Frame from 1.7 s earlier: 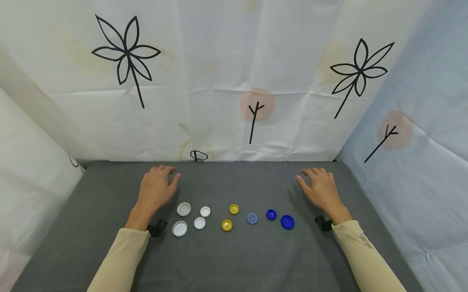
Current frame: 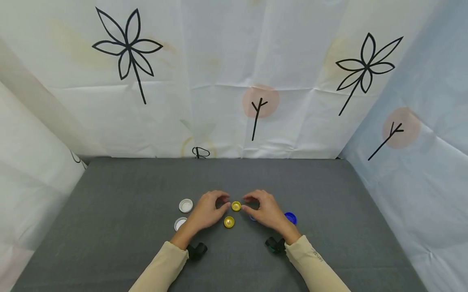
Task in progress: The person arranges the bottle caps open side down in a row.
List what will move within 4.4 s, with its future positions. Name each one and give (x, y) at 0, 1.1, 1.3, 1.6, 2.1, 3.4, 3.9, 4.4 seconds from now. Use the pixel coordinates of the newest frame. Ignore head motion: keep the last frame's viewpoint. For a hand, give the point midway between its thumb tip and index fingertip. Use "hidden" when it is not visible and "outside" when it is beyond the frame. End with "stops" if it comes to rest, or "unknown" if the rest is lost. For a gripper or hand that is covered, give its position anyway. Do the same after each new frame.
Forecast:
yellow bottle cap: (236, 206) (236, 206) (236, 204) (236, 197) (237, 187) (236, 184) (233, 187) (233, 188)
left hand: (229, 202) (234, 209) (234, 206) (234, 200) (234, 188) (233, 186) (232, 189) (231, 191)
right hand: (241, 205) (237, 209) (236, 207) (235, 200) (237, 190) (238, 186) (234, 190) (234, 191)

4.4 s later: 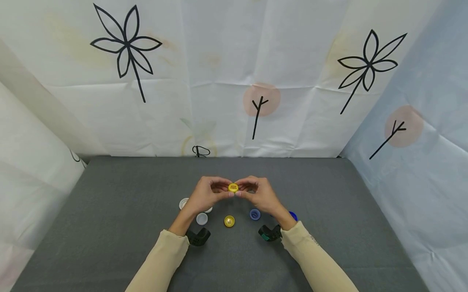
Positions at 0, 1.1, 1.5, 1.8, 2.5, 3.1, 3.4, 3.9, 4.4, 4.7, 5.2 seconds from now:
yellow bottle cap: (233, 187) (232, 190) (233, 189) (234, 186) (233, 182) (221, 183) stops
left hand: (232, 190) (233, 193) (233, 192) (233, 189) (232, 184) (219, 186) (216, 186) (216, 187) (216, 188) (223, 199) (227, 218)
right hand: (234, 191) (235, 192) (235, 191) (235, 189) (233, 183) (221, 185) (217, 185) (217, 186) (222, 187) (227, 196) (231, 216)

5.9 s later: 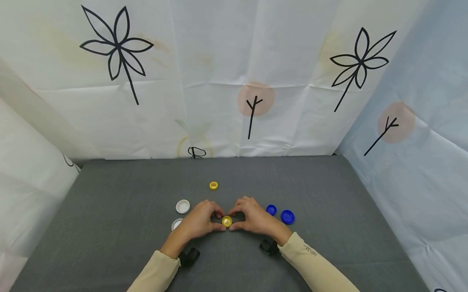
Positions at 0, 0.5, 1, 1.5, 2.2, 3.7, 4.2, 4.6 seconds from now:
yellow bottle cap: (227, 221) (229, 214) (231, 199) (231, 193) (231, 189) (232, 185) (231, 185) (226, 184)
left hand: (225, 225) (227, 217) (228, 202) (228, 195) (227, 192) (229, 187) (228, 188) (225, 187)
right hand: (227, 225) (227, 217) (231, 203) (230, 196) (233, 191) (234, 188) (232, 188) (227, 187)

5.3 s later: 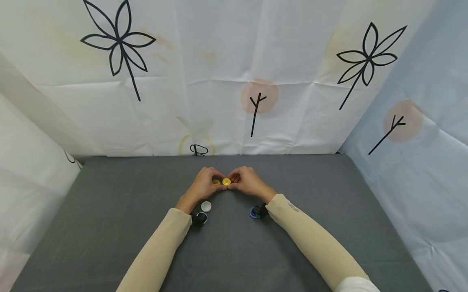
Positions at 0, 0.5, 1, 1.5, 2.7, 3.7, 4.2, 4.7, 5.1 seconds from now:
light blue bottle cap: (254, 213) (254, 213) (254, 213) (254, 213) (254, 213) (250, 210) (235, 200) (230, 193) (230, 191)
left hand: (225, 184) (225, 185) (226, 185) (225, 185) (248, 212) (247, 212) (232, 203) (226, 195) (226, 193)
right hand: (226, 184) (226, 185) (227, 185) (227, 186) (254, 212) (248, 213) (233, 204) (228, 196) (228, 194)

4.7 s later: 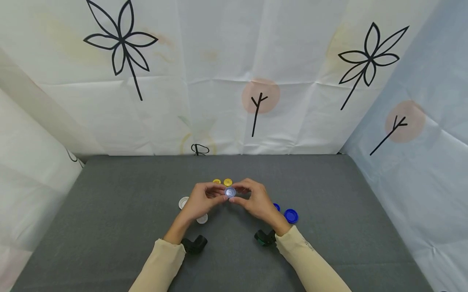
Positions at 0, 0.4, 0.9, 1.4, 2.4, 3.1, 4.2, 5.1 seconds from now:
light blue bottle cap: (230, 192) (231, 191) (230, 189) (229, 189) (231, 186) (229, 186) (231, 186) (241, 182)
left hand: (227, 195) (227, 192) (226, 190) (226, 189) (227, 188) (227, 187) (229, 189) (239, 184)
right hand: (229, 195) (229, 193) (230, 192) (232, 189) (232, 188) (231, 188) (232, 189) (241, 184)

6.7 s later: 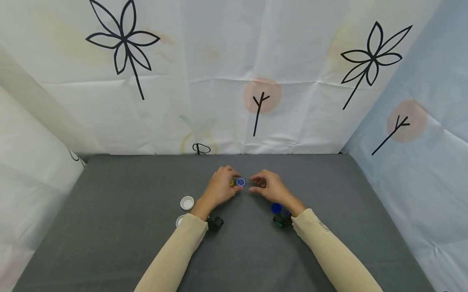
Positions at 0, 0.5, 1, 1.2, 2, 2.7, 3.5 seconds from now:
small dark blue bottle cap: (276, 208) (276, 208) (276, 208) (276, 208) (275, 207) (257, 200) (236, 193)
left hand: (242, 183) (261, 201) (269, 207) (270, 207) (273, 208) (255, 203) (234, 195)
right hand: (249, 186) (267, 200) (276, 209) (275, 211) (275, 210) (256, 204) (235, 195)

